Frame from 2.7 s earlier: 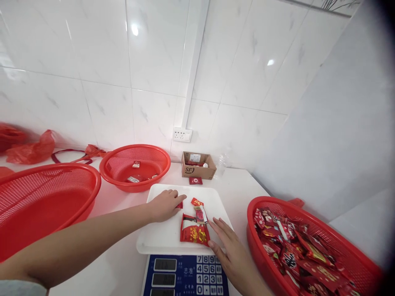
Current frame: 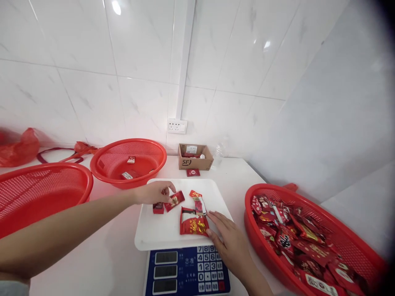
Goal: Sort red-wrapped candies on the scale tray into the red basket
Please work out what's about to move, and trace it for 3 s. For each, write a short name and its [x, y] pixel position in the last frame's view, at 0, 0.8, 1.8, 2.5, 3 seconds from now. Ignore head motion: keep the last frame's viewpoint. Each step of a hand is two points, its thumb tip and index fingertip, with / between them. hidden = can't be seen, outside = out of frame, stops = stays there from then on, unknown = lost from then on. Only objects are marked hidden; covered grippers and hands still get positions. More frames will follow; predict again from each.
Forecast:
large red packet with gold print: [194, 223] [193, 225] [183, 197] [129, 183] outside
small dark red wrapped candy: [159, 208] hidden [163, 220] stops
small flat red candy packet: [175, 200] hidden [187, 188] hidden hidden
left hand: [172, 198]/[175, 192] [190, 237]/[193, 214] [184, 195]/[183, 192] [129, 187]/[122, 180] [119, 216]/[120, 197]

